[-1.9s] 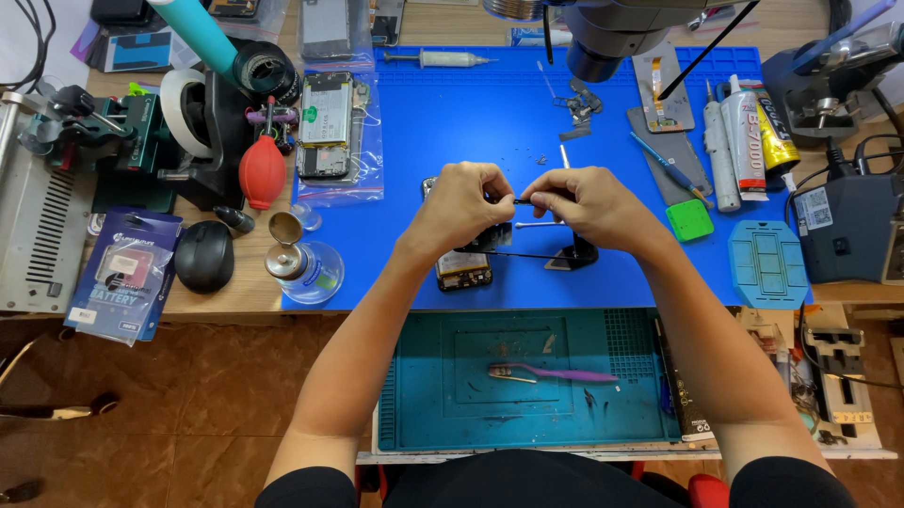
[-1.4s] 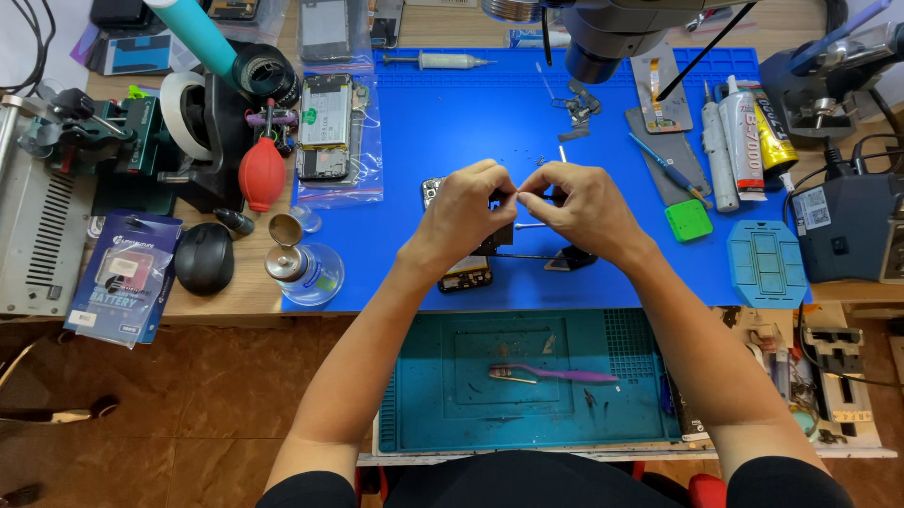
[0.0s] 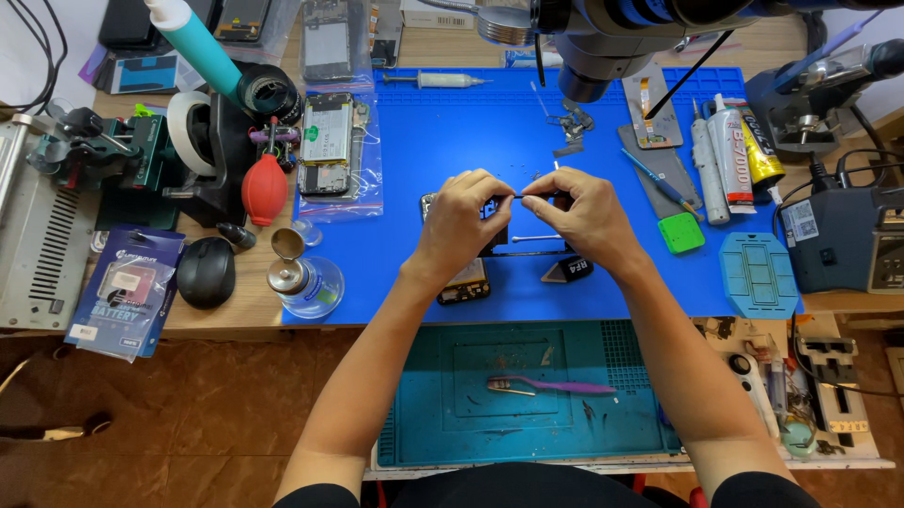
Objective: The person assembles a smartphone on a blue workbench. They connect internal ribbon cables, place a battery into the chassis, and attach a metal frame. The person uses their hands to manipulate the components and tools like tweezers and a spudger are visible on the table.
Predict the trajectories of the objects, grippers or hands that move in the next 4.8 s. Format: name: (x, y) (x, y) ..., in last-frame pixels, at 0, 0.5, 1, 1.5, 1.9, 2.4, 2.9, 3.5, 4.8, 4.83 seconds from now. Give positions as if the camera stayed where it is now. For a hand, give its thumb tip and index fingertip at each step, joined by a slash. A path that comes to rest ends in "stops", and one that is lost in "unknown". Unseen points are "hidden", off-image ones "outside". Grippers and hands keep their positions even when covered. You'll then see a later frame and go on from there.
black phone mid-frame: (520, 226) (527, 201) (523, 213) (523, 207) (531, 185) (525, 184) (517, 186) (481, 181) (457, 143) (457, 143)
left hand: (514, 206)/(512, 206) (511, 209)/(517, 199) (513, 216)/(516, 208) (513, 211)/(511, 184) (492, 209)/(499, 207) (496, 212)/(498, 205) (502, 218)/(491, 209) (465, 194)/(455, 191) (390, 218)/(393, 209) (391, 219)/(393, 210)
right hand: (531, 210)/(526, 202) (543, 207)/(543, 200) (534, 214)/(534, 205) (537, 208)/(535, 202) (534, 214)/(534, 204) (523, 221)/(528, 211) (520, 227)/(525, 218) (516, 228)/(524, 206) (594, 128)/(593, 126) (589, 129)/(595, 123)

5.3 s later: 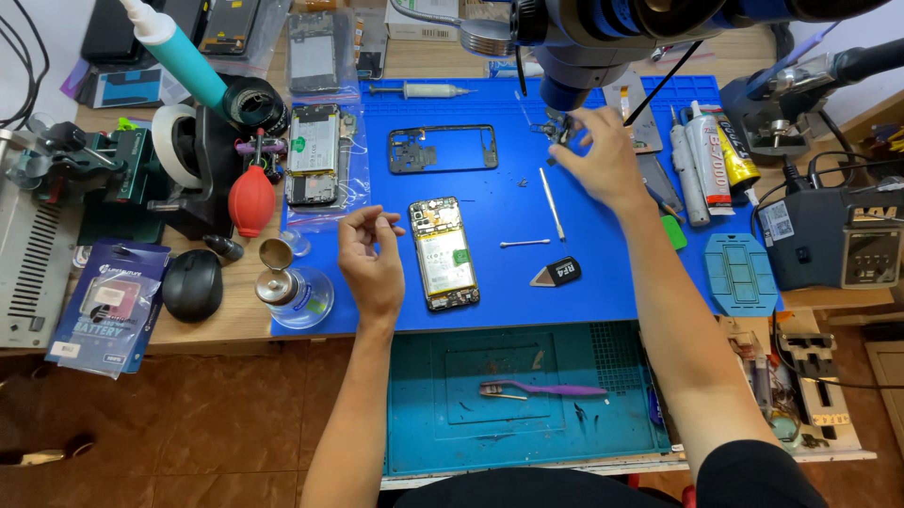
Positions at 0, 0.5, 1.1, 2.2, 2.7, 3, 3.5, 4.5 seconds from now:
small black phone module: (559, 130) (496, 220) (464, 257) (519, 229) stops
left hand: (381, 228)/(381, 219) (484, 233)/(490, 228) (459, 271)/(456, 246) (469, 314)/(470, 305) (463, 320)/(474, 304) (451, 315)/(462, 297) (442, 319)/(460, 309) (450, 321)/(459, 303)
right hand: (556, 157)/(570, 119) (488, 242)/(502, 212) (480, 267)/(475, 251) (532, 239)/(527, 237) (504, 303)/(489, 300) (499, 307)/(483, 297) (497, 305)/(486, 299) (572, 151)/(571, 140)

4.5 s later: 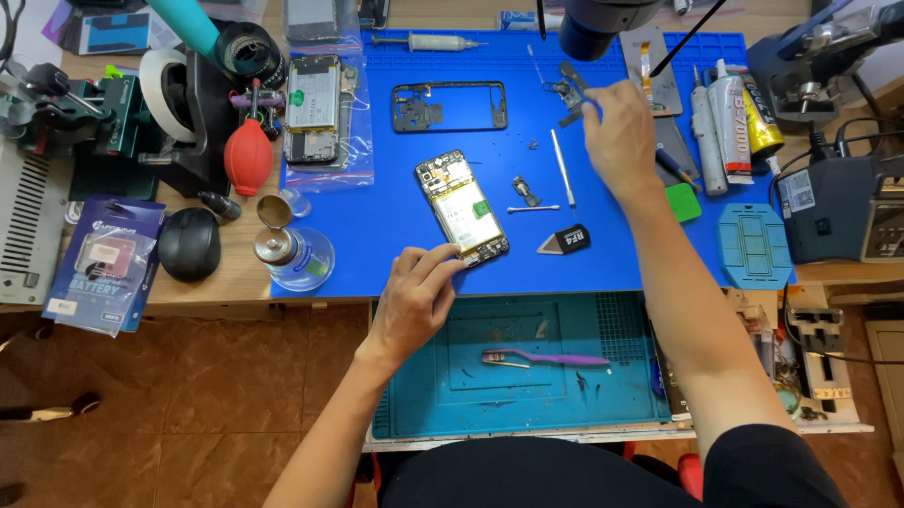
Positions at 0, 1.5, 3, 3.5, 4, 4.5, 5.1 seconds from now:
open smartphone body with battery: (460, 209) (456, 208) (448, 202) (443, 168) (421, 161) (477, 190) (475, 187)
left hand: (454, 286)/(464, 268) (449, 274)/(460, 254) (429, 264)/(422, 229) (440, 187)/(444, 163) (427, 185)/(406, 163) (390, 184)/(461, 184) (473, 162)/(471, 149)
right hand: (587, 110)/(587, 98) (466, 222)/(489, 195) (469, 210)/(473, 178) (485, 185)/(497, 170) (484, 222)/(486, 204) (536, 153)/(521, 151) (501, 146)/(499, 137)

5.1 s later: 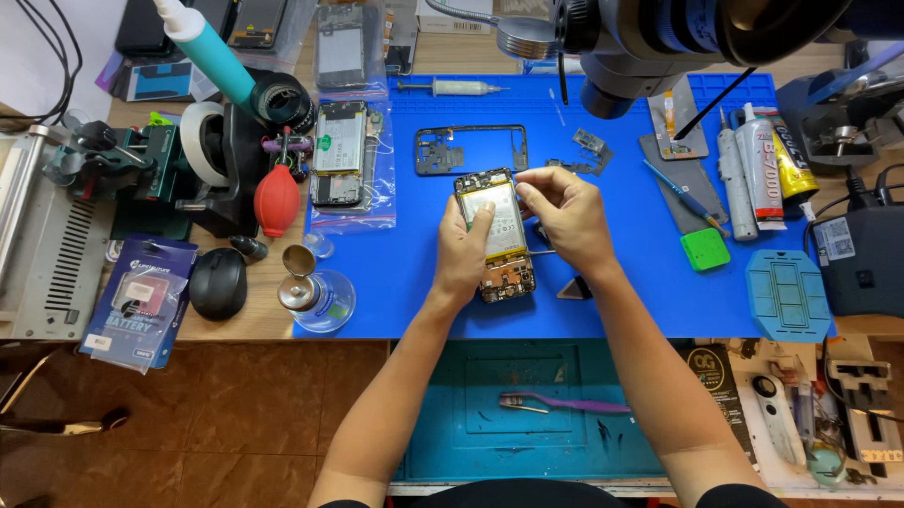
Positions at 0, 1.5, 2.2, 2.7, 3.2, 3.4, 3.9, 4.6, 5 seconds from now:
open smartphone body with battery: (494, 236) (500, 245) (498, 245) (502, 248) stops
left hand: (492, 212)/(491, 197) (501, 219)/(499, 202) (495, 222)/(498, 201) (505, 227)/(505, 206) (510, 233)/(510, 206) (521, 236)/(514, 205) (513, 235)/(517, 210) (513, 239)/(516, 211) (509, 235)/(510, 204)
right hand: (520, 194)/(518, 185) (523, 199)/(524, 199) (490, 200)/(488, 194) (491, 208)/(500, 203) (492, 216)/(503, 209) (499, 222)/(511, 212) (519, 174)/(529, 204) (510, 164)/(512, 219) (510, 165)/(508, 218)

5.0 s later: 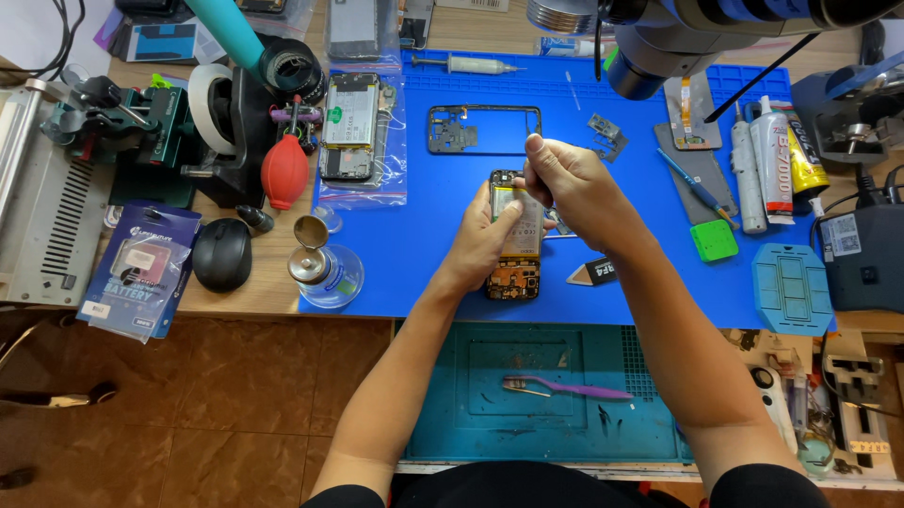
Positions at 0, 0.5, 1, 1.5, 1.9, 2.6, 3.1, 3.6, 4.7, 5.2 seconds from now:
open smartphone body with battery: (516, 234) (519, 240) (472, 162) (464, 167) (465, 167) (473, 167) (467, 170) (475, 169) stops
left hand: (524, 216)/(525, 185) (489, 184)/(522, 200) (416, 166)/(484, 146) (461, 174)/(487, 171) (465, 175)/(490, 174) (478, 184)/(502, 181) (469, 176)/(495, 179) (476, 182)/(501, 183) (441, 171)/(499, 164) (446, 177)/(496, 172)
right hand: (534, 142)/(528, 198) (543, 184)/(533, 188) (534, 201)/(530, 185) (499, 221)/(496, 221) (497, 220)/(497, 223) (498, 226)/(505, 223) (497, 226)/(499, 220) (501, 228)/(502, 226) (502, 223)/(501, 219) (480, 249)/(480, 244)

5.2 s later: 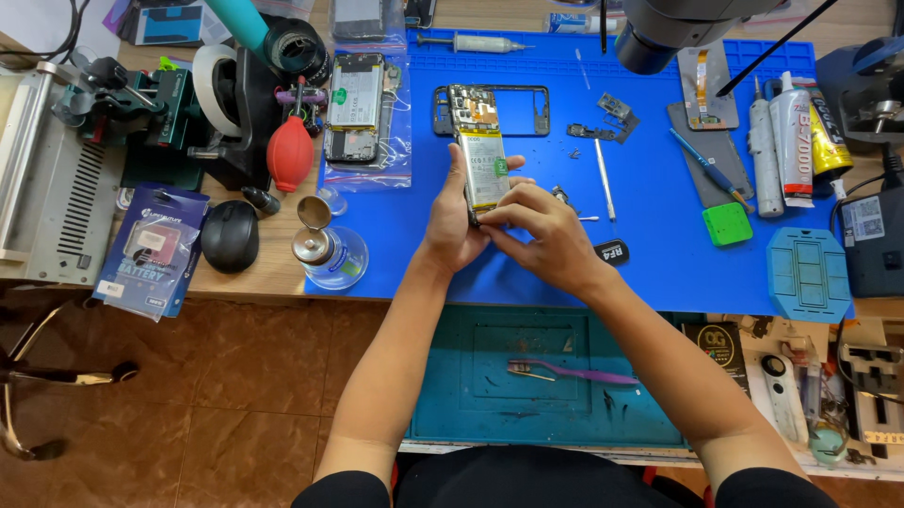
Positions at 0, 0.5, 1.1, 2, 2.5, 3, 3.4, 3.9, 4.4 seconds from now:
left hand: (450, 158)/(501, 153) (459, 156)/(518, 161) (453, 155)/(499, 152) (445, 150)/(504, 146) (446, 151)/(506, 150) (444, 152)/(505, 151) (448, 150)/(514, 157) stops
right hand: (483, 230)/(483, 226) (487, 237)/(494, 233) (495, 226)/(483, 228) (510, 233)/(508, 219) (517, 232)/(517, 224) (514, 233)/(512, 224) (515, 231)/(506, 227) stops

